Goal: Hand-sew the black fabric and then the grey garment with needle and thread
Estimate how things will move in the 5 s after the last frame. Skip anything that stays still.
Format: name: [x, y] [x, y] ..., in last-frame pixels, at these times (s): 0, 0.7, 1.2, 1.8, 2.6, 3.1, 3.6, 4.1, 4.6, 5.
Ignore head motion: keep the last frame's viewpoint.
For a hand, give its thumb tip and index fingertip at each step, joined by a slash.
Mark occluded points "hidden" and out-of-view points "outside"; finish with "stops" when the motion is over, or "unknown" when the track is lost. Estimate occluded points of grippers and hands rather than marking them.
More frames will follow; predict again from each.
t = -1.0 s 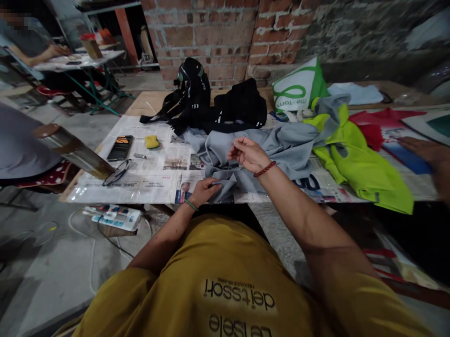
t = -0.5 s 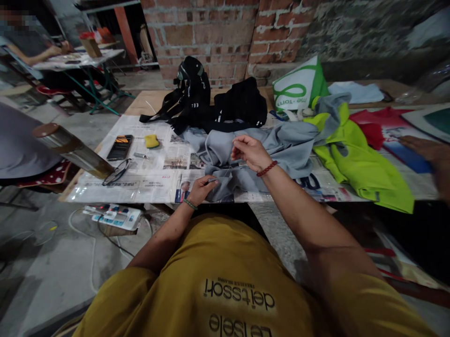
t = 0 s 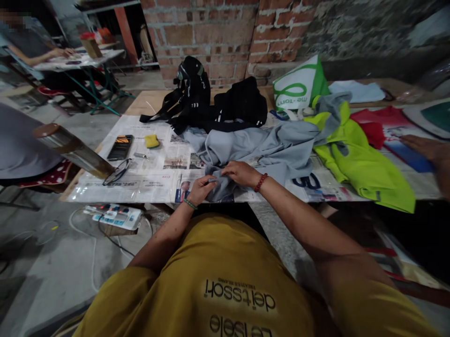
grey garment: [257, 152] [257, 152] [257, 152] [257, 153] [255, 154] [253, 153] [254, 152] [263, 151] [268, 150] [269, 151]
sewing needle with thread: [220, 172] [219, 177] [222, 178] [218, 180] [218, 181] [218, 181] [215, 173] [223, 154] [232, 145] [234, 145]
right hand: [226, 173]/[220, 176] [225, 178]/[218, 181] [225, 175]/[225, 171] [217, 178]/[222, 183] [222, 188]/[219, 181] [223, 183]/[219, 183] [216, 167]/[218, 169] [226, 142]/[230, 145] [235, 135]/[239, 138] [237, 134]/[240, 139]

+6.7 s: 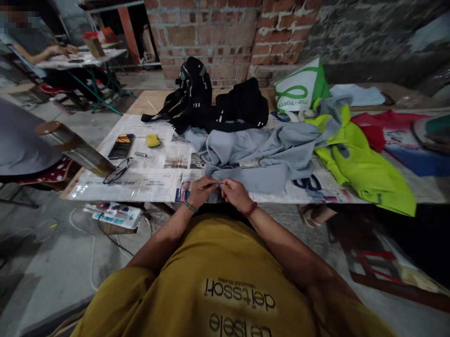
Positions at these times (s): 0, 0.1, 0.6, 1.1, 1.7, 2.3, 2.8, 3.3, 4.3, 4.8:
grey garment: [257, 154] [256, 155] [256, 155] [256, 153] [257, 153] [264, 152] [266, 153] [259, 153] [254, 158] [255, 152]
sewing needle with thread: [219, 184] [220, 184] [220, 182] [217, 175] [223, 164] [224, 154] [227, 149] [229, 165] [258, 191] hidden
left hand: [217, 185]/[218, 186] [218, 186]/[219, 186] [214, 184]/[217, 182] [217, 183]/[216, 180] [217, 184]/[216, 185] [214, 178]/[214, 183] [213, 178]/[211, 183] [216, 181]/[217, 174] [231, 221]/[237, 224] [223, 185]/[224, 174]
right hand: [221, 185]/[221, 190] [221, 184]/[221, 189] [225, 179]/[226, 179] [218, 176]/[217, 177] [222, 159]/[225, 161] [227, 140]/[231, 143] [231, 135]/[234, 139] [231, 156]/[234, 159] [263, 190]/[261, 190] [268, 175]/[265, 176]

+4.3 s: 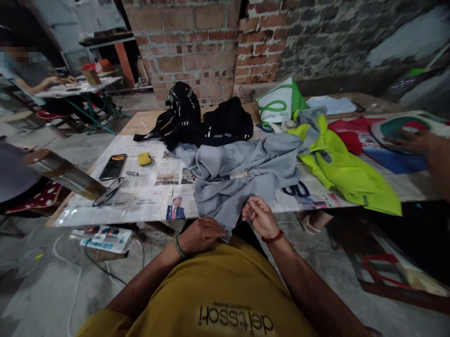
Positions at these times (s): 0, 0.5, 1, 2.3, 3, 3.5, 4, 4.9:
left hand: [221, 236]/[227, 238] [213, 199]/[214, 187] [203, 160]/[205, 166] [205, 203]/[208, 198] [201, 204]/[210, 199] [201, 205]/[211, 199] [194, 195]/[203, 188] [239, 215]/[234, 197]
right hand: [251, 202]/[250, 201] [255, 186]/[252, 187] [241, 167]/[238, 169] [218, 215]/[211, 216] [239, 230]/[235, 232] unknown

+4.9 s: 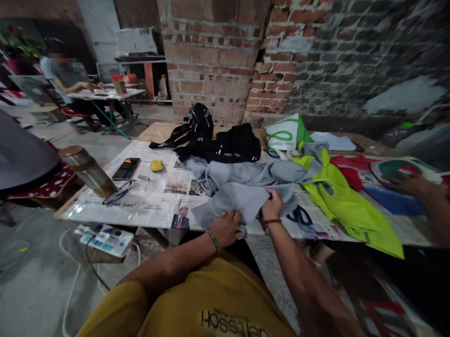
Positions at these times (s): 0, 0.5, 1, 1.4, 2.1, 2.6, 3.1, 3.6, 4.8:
grey garment: [243, 185] [246, 179] [245, 178] [244, 175] [241, 178] [242, 176] [238, 175] stops
sewing needle with thread: hidden hidden hidden hidden hidden hidden [242, 189] [242, 202] [237, 202]
left hand: [242, 234]/[239, 215] [200, 174]/[201, 175] [209, 199]/[213, 199] [197, 191]/[201, 190] [233, 208]/[232, 201] [228, 194]/[235, 195] [232, 192]/[234, 194] [234, 190]/[236, 190] [235, 192]/[239, 193]
right hand: [264, 194]/[263, 192] [250, 182]/[247, 182] [254, 199]/[250, 197] [242, 189]/[239, 187] [245, 201]/[243, 199] [243, 197]/[243, 197] [245, 190]/[243, 188] [245, 203]/[243, 203] [238, 204]/[236, 206]

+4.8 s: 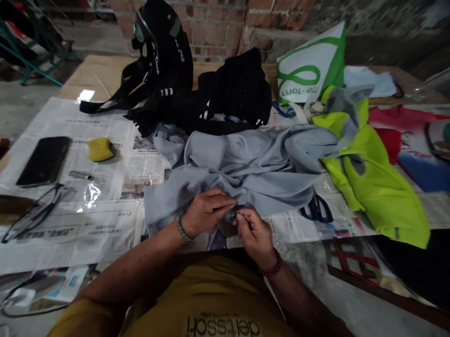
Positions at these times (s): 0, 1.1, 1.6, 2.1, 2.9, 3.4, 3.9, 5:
sewing needle with thread: [236, 212] [240, 207] [235, 201] [237, 199] [236, 198] [241, 183] [240, 164] [275, 96]
left hand: [234, 206]/[240, 204] [232, 208]/[239, 206] [231, 209]/[238, 209] [230, 207]/[236, 206] [224, 212]/[228, 212] [217, 203]/[223, 206] [210, 194]/[217, 196] [216, 204]/[221, 199]
right hand: [238, 216]/[235, 217] [244, 208]/[246, 203] [238, 203]/[234, 201] [243, 201]/[237, 198] [241, 196]/[240, 198] [245, 167]/[247, 174] [242, 156]/[243, 153] [304, 58]/[306, 54]

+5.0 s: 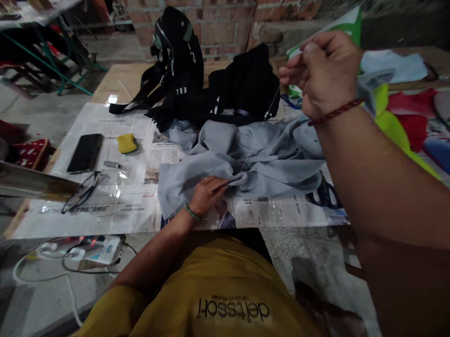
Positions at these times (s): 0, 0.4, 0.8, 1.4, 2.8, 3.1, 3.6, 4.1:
sewing needle with thread: [280, 86] [287, 70] [261, 95] [234, 176] [226, 178] [240, 182] [229, 187] [229, 186]
right hand: [305, 50]/[305, 46] [325, 28]/[326, 22] [270, 94]/[261, 94] [245, 175]/[234, 177] [230, 175]/[227, 180] [244, 182]/[241, 180] [232, 190]/[230, 190] [233, 190]/[228, 191]

